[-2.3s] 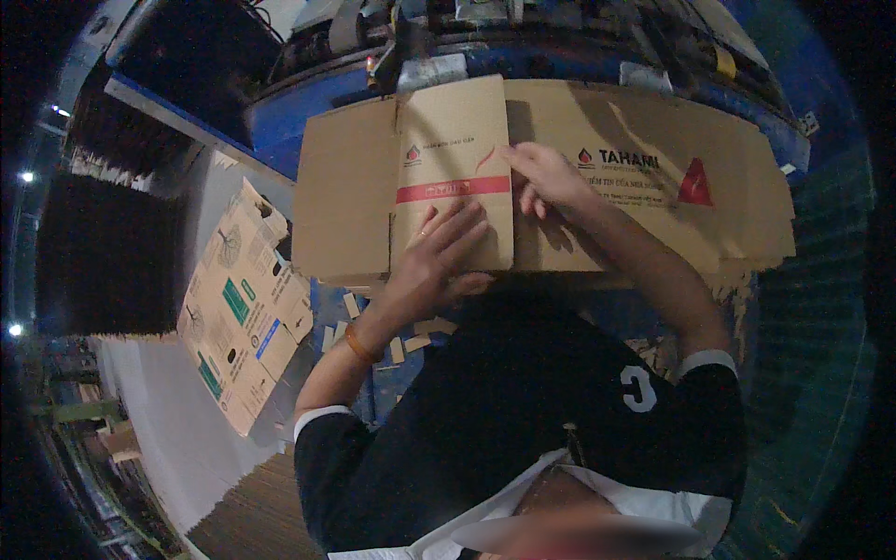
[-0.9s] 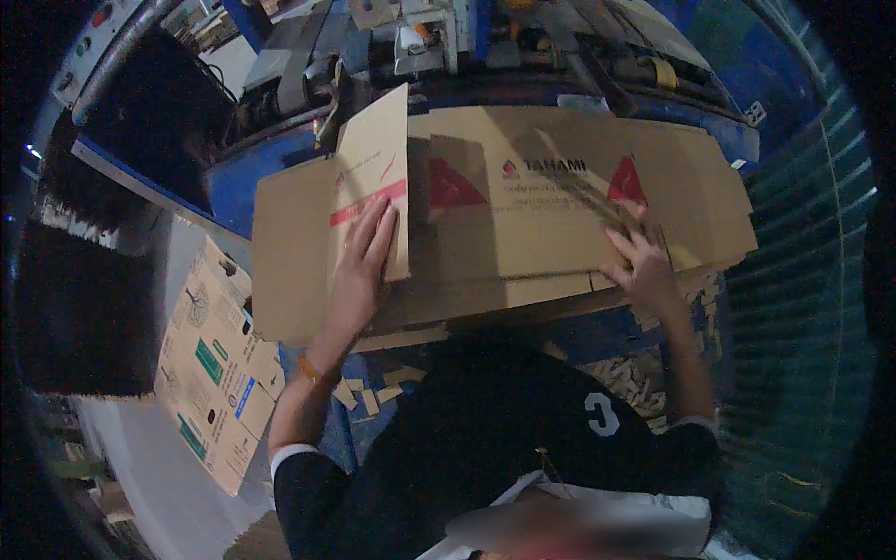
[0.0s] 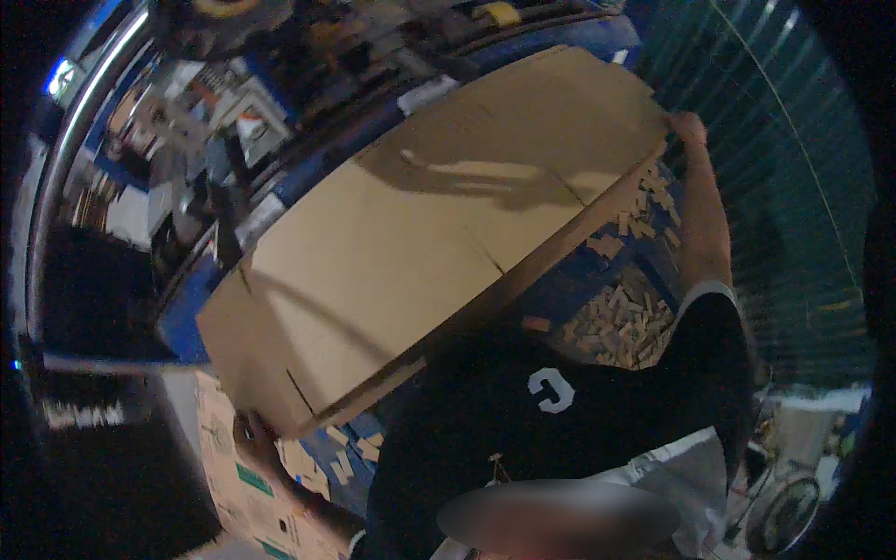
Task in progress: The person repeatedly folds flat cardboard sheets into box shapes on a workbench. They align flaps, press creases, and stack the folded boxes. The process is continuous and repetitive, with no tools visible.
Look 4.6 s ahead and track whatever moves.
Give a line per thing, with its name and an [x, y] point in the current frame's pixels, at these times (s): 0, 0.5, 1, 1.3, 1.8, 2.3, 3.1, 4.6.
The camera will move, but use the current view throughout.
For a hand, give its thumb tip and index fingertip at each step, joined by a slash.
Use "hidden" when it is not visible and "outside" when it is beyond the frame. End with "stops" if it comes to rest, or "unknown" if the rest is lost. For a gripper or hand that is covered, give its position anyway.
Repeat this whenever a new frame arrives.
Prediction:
TAHAMI cardboard box blank: [427, 231] [383, 276] [422, 260] [405, 236] [337, 154] hidden hidden hidden
TAHAMI cardboard box blank: hidden hidden hidden hidden [420, 251] [419, 230] [388, 266] [346, 58]
left hand: [252, 414]/[247, 413] [225, 421]/[214, 412] [374, 377]/[367, 339] [350, 356]/[341, 314] [276, 245]/[245, 213] [242, 414]/[238, 414] [238, 414]/[231, 400] [239, 345]/[211, 337]
right hand: [666, 117]/[672, 116] [547, 281]/[534, 262] [480, 337]/[458, 332] [452, 310]/[427, 298] [344, 182]/[338, 141] [639, 101]/[651, 108] [611, 194]/[625, 161] [476, 76]/[480, 64]

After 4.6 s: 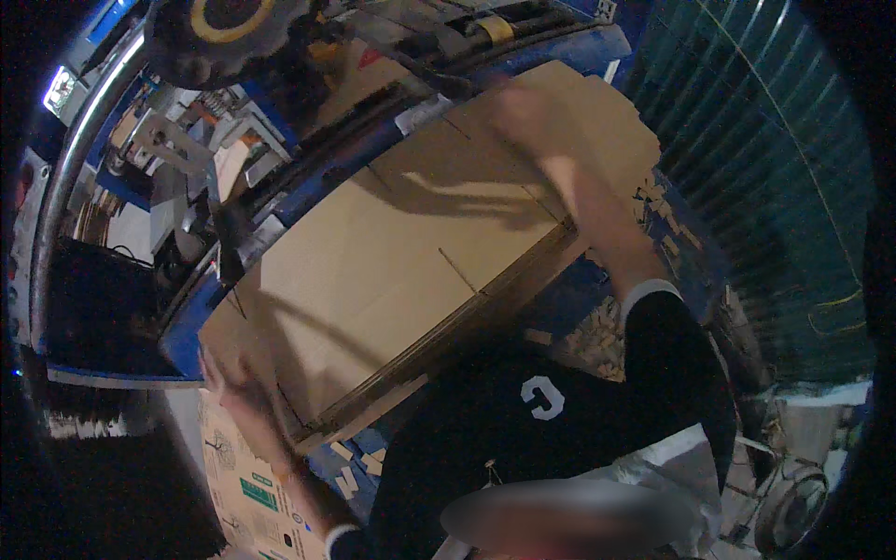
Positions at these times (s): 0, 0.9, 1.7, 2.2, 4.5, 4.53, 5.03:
TAHAMI cardboard box blank: [413, 235] [386, 228] [421, 272] [414, 266] hidden hidden hidden
TAHAMI cardboard box blank: hidden hidden hidden hidden [417, 279] [420, 278] [426, 260]
left hand: [243, 363]/[215, 355] [179, 420]/[183, 398] [333, 421]/[312, 396] [348, 392]/[345, 354] [320, 441]/[289, 423] [342, 423]/[311, 400] [382, 385]/[378, 344]
right hand: [472, 93]/[475, 80] [641, 87]/[662, 83] [492, 343]/[460, 341] [468, 322]/[438, 313] [460, 364]/[433, 324] [459, 366]/[432, 323] [460, 369]/[423, 314]

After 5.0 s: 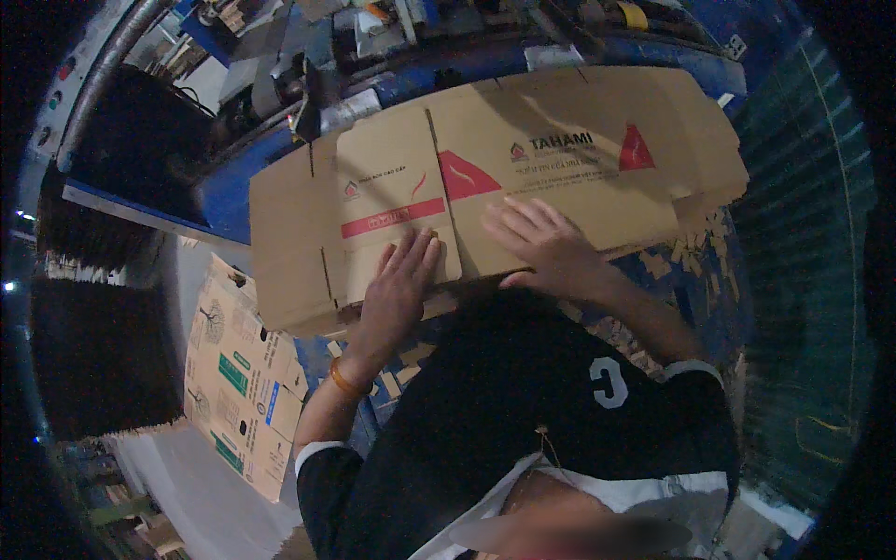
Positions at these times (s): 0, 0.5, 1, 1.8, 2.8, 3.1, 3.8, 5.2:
TAHAMI cardboard box blank: [501, 185] [453, 99] [474, 0] hidden hidden hidden hidden hidden
TAHAMI cardboard box blank: hidden [481, 198] [481, 198] [483, 146] [496, 208] [485, 157] [480, 7] hidden
left hand: [420, 283]/[433, 239] [354, 153]/[361, 119] [245, 241]/[213, 232] [175, 283]/[189, 262] [412, 310]/[422, 268] [357, 243]/[369, 195] [242, 275]/[212, 273] [235, 303]/[218, 323]
right hand: [504, 293]/[491, 225] [525, 142]/[513, 98] [684, 103]/[695, 103] [742, 132]/[753, 124] [549, 299]/[525, 283] [525, 226]/[514, 212] [644, 79]/[652, 71] [751, 92]/[757, 86]

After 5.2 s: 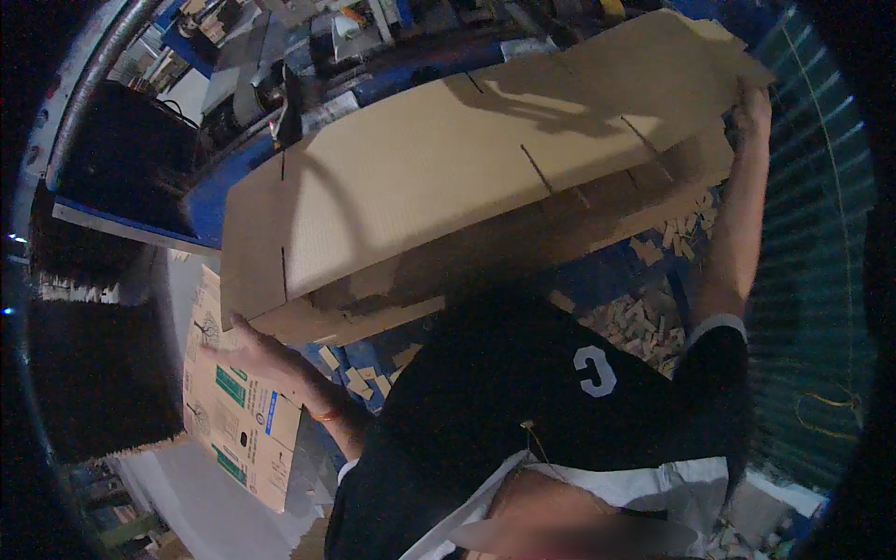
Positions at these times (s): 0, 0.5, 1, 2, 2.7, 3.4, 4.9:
TAHAMI cardboard box blank: [462, 157] [451, 181] [488, 189] outside hidden hidden hidden
TAHAMI cardboard box blank: hidden hidden hidden [478, 163] [453, 139] [481, 193] [481, 160]
left hand: [226, 316]/[211, 337] [257, 292]/[235, 283] [402, 287]/[427, 245] [242, 297]/[220, 307] [221, 290]/[225, 277] [381, 291]/[399, 249] [331, 184]/[330, 184]
right hand: [736, 78]/[742, 72] [568, 247]/[544, 236] [554, 259]/[540, 248] [648, 105]/[676, 104] [713, 91]/[721, 89] [561, 259]/[546, 243] [416, 150]/[423, 145]

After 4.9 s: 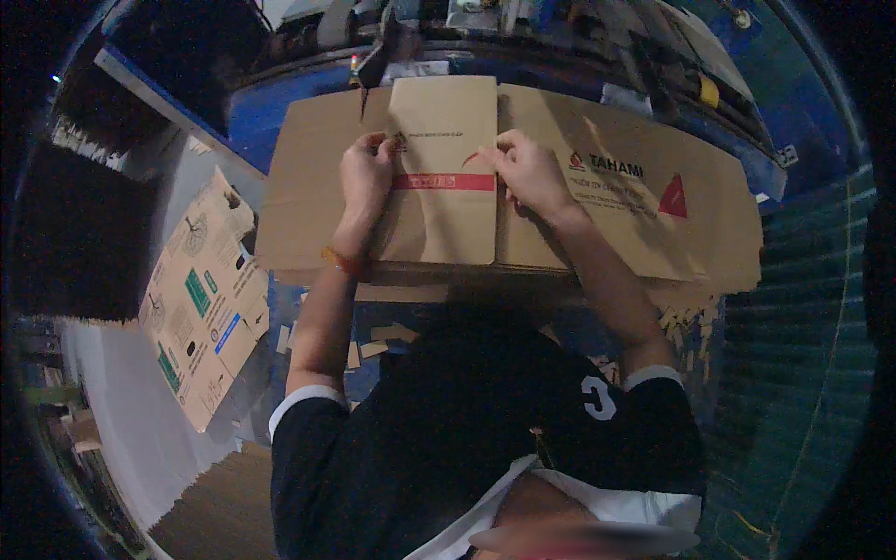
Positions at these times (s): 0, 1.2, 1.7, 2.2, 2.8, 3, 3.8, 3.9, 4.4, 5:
TAHAMI cardboard box blank: [539, 179] [539, 73] hidden hidden hidden hidden hidden hidden hidden hidden
TAHAMI cardboard box blank: hidden [531, 196] [538, 185] [540, 158] [527, 213] [523, 211] [520, 202] [517, 200] [521, 192] [525, 68]
left hand: [390, 140]/[387, 139] [428, 61]/[432, 25] [276, 219]/[247, 230] [230, 215]/[220, 210] [384, 261]/[417, 229] [401, 263]/[438, 236] [405, 284]/[418, 217] [406, 284]/[421, 216] [410, 255]/[406, 182] [430, 76]/[420, 45]
right hand: [491, 145]/[498, 143] [601, 124]/[606, 110] [694, 249]/[722, 255] [744, 235]/[760, 244] [595, 318]/[583, 292] [597, 314]/[582, 291] [669, 199]/[672, 201] [669, 196]/[667, 192] [620, 278]/[635, 226] [605, 128]/[618, 108]

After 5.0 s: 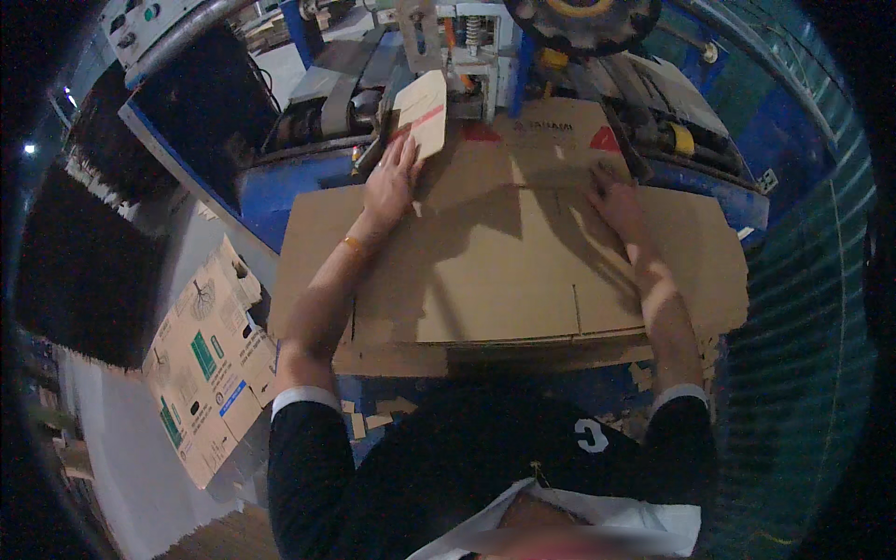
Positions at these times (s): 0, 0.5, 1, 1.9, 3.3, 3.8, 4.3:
TAHAMI cardboard box blank: [511, 266] [497, 260] [478, 245] [512, 281] hidden hidden hidden
TAHAMI cardboard box blank: hidden hidden hidden hidden [533, 263] [524, 241] [521, 284]
left hand: [422, 166]/[413, 136] [322, 317]/[272, 324] [278, 276]/[226, 283] [400, 341]/[433, 316] [284, 295]/[262, 301] [240, 269]/[216, 269] [373, 342]/[379, 310]
right hand: [586, 198]/[598, 176] [703, 306]/[721, 303] [725, 279]/[734, 280] [580, 366]/[572, 348] [691, 294]/[718, 291] [739, 281]/[746, 288] [572, 372]/[561, 353]

